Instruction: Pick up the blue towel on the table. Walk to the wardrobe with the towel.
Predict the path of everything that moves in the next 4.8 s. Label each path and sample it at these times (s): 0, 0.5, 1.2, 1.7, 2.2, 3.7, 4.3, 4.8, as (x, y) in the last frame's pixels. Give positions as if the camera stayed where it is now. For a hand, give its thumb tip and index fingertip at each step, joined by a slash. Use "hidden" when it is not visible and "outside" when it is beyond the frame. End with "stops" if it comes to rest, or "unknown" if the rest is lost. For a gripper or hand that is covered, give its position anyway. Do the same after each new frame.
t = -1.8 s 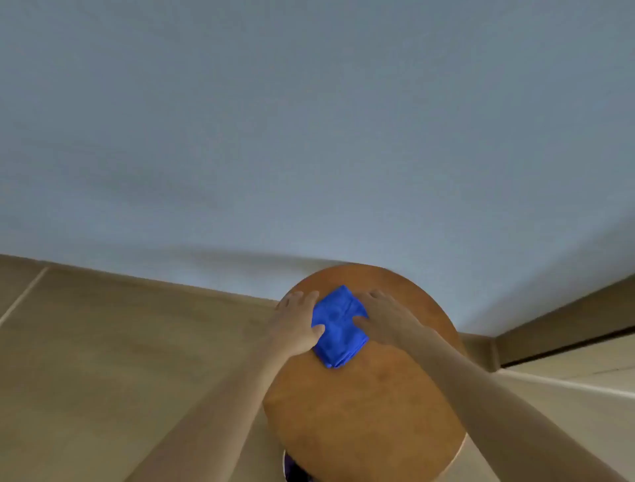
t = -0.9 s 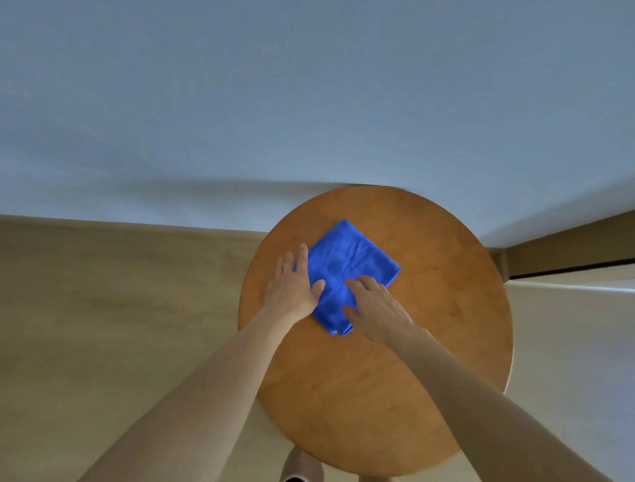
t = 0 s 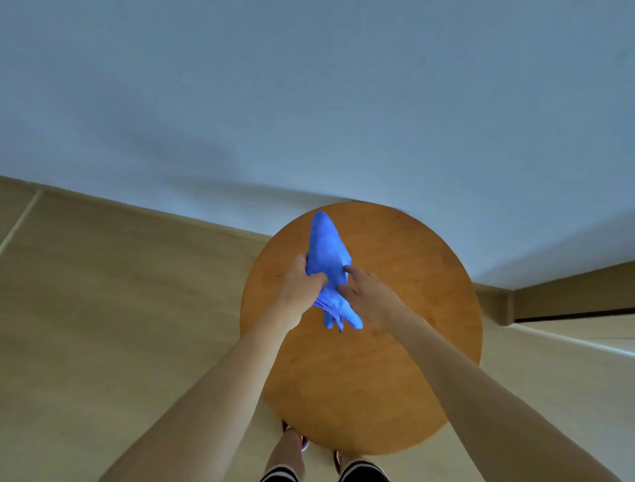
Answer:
blue towel: (330, 270) (279, 247) outside outside outside outside outside outside
left hand: (321, 280)/(325, 263) (257, 276)/(256, 233) outside outside unknown
right hand: (340, 283)/(346, 264) (293, 234)/(294, 235) outside unknown

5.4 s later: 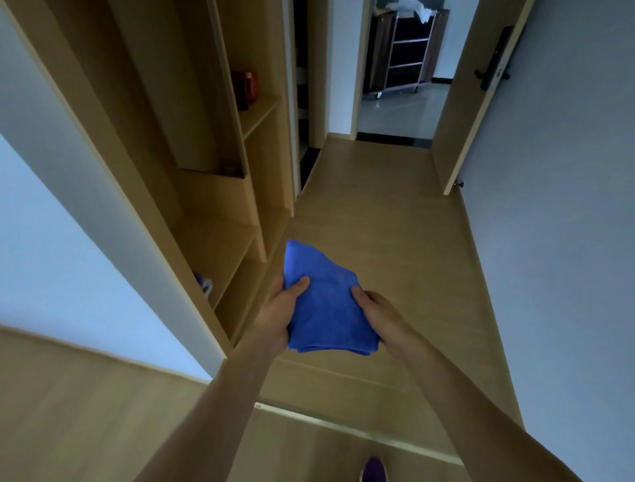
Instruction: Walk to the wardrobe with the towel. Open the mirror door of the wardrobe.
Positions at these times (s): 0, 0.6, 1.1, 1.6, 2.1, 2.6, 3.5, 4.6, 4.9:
blue towel: (326, 302) (314, 206) (325, 178) (306, 152) (274, 137) (274, 130) (243, 117) (258, 104) (269, 104)
framed wardrobe mirror door: (193, 85) (193, 85) (193, 85) (193, 85) (193, 85) (193, 85) (193, 85) (179, 2) (192, 5)
left hand: (310, 276)/(307, 271) (299, 185)/(296, 181) (306, 162)/(302, 165) (289, 143)/(285, 146) (253, 126)/(239, 128) (255, 117)/(244, 108) (228, 103)/(218, 97) (244, 92)/(234, 85) (252, 91)/(244, 84)
right hand: (351, 284)/(346, 298) (327, 190)/(316, 209) (333, 164)/(329, 172) (315, 139)/(315, 137) (279, 123)/(281, 116) (274, 117)/(268, 119) (231, 92)/(225, 86) (230, 83)/(235, 89) (243, 81)/(246, 88)

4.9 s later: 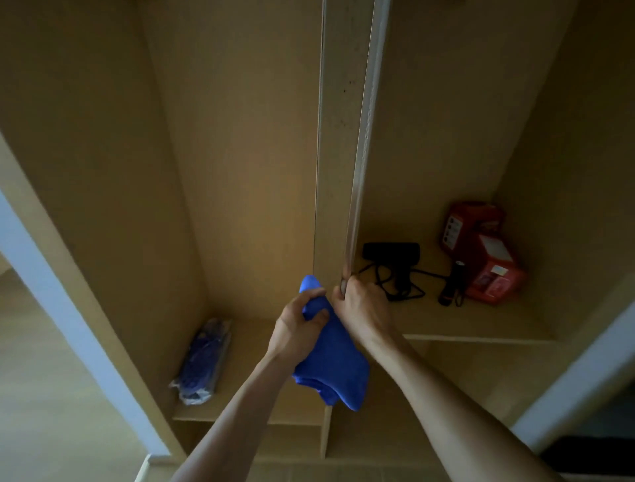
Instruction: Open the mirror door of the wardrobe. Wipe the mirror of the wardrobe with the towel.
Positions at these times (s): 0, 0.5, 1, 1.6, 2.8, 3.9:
blue towel: (331, 350) (329, 386) (334, 413) (374, 444) (370, 389) (352, 353)
framed wardrobe mirror door: (345, 154) (350, 158) (353, 165) (361, 184) (358, 194) (347, 174)
left hand: (322, 308)/(327, 289) (325, 329)/(333, 315) (335, 350)/(343, 329) (365, 371)/(371, 342) (348, 339)/(348, 304) (336, 313)/(333, 276)
right hand: (338, 284)/(346, 294) (339, 315)/(347, 328) (349, 337)/(354, 351) (379, 355)/(374, 345) (430, 320)/(431, 333) (402, 315)/(440, 283)

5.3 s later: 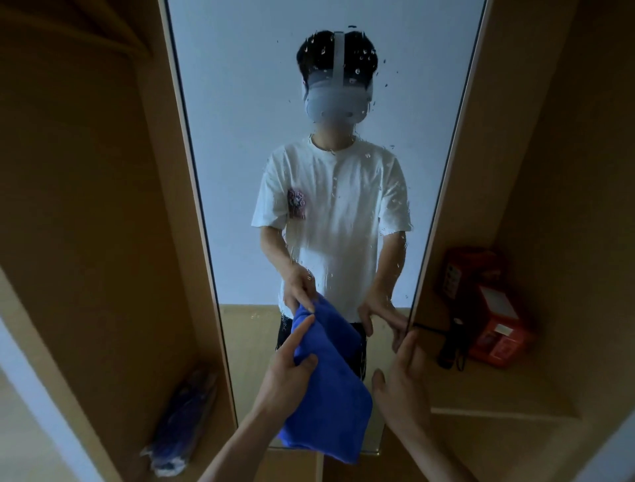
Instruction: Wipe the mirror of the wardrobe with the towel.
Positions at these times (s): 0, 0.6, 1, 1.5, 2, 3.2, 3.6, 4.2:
blue towel: (327, 392) (335, 391) (338, 381) (340, 390) (342, 346) (370, 290) (436, 214) outside
framed wardrobe mirror door: (319, 214) (321, 215) (320, 214) (325, 194) stops
left hand: (308, 354)/(312, 315) (319, 345)/(315, 306) (320, 341)/(316, 296) (326, 342)/(314, 303) (318, 302)/(311, 258) (337, 254)/(324, 216) (377, 213)/(364, 164) (429, 96)/(430, 41)
right hand: (372, 368)/(413, 330) (378, 365)/(411, 319) (376, 364)/(411, 316) (375, 356)/(384, 330) (376, 307)/(348, 313) (379, 292)/(364, 259) (448, 206)/(448, 188) (537, 13)/outside

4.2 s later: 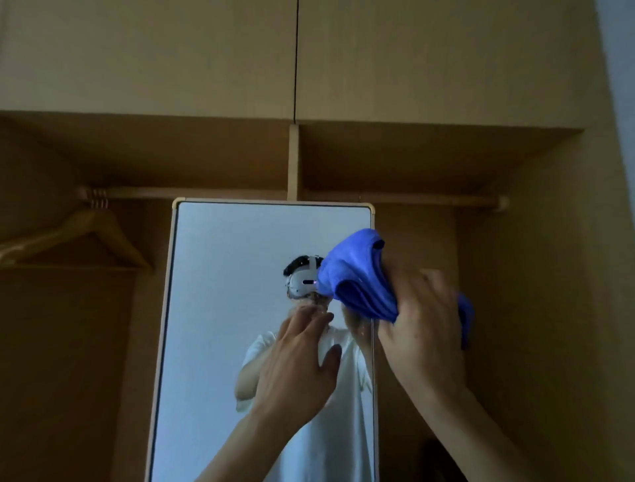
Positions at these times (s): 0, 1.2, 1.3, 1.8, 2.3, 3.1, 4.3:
blue towel: (387, 286) (353, 262) (351, 275) (358, 244) (345, 306) (335, 311) (314, 260)
left hand: (338, 339)/(335, 302) (307, 376)/(311, 325) (307, 372)/(312, 319) (305, 373)/(311, 323) (298, 339)/(302, 305) (267, 328)/(271, 297) (250, 316)/(252, 287)
right hand: (382, 305)/(376, 278) (342, 285)/(342, 246) (340, 301)/(340, 259) (352, 260)/(348, 221) (339, 332)/(332, 285) (331, 329)/(315, 289) (307, 276)/(297, 239)

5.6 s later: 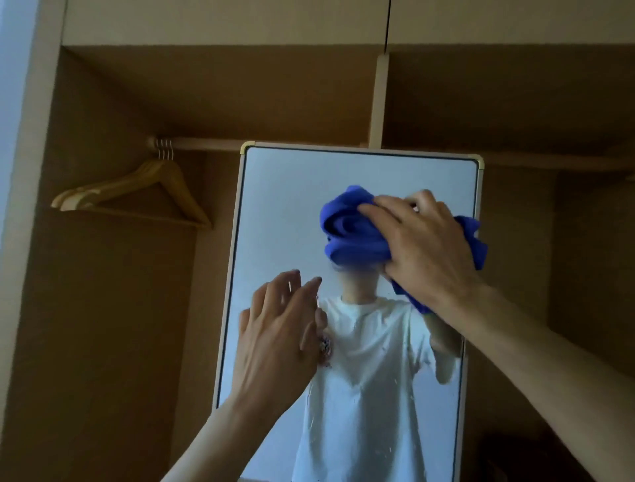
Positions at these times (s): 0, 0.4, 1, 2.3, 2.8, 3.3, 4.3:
blue towel: (392, 231) (373, 236) (364, 194) (299, 268) (310, 175) (292, 257) (277, 186)
left hand: (314, 325)/(319, 280) (279, 301)/(283, 268) (274, 278)/(267, 241) (258, 290)/(261, 250) (244, 280)/(234, 228) (242, 282)/(233, 230) (229, 288)/(237, 245)
right hand: (385, 248)/(368, 207) (359, 249)/(347, 213) (357, 208)/(348, 167) (303, 282)/(275, 246) (306, 182)/(292, 155) (293, 267)/(268, 237) (278, 197)/(256, 164)

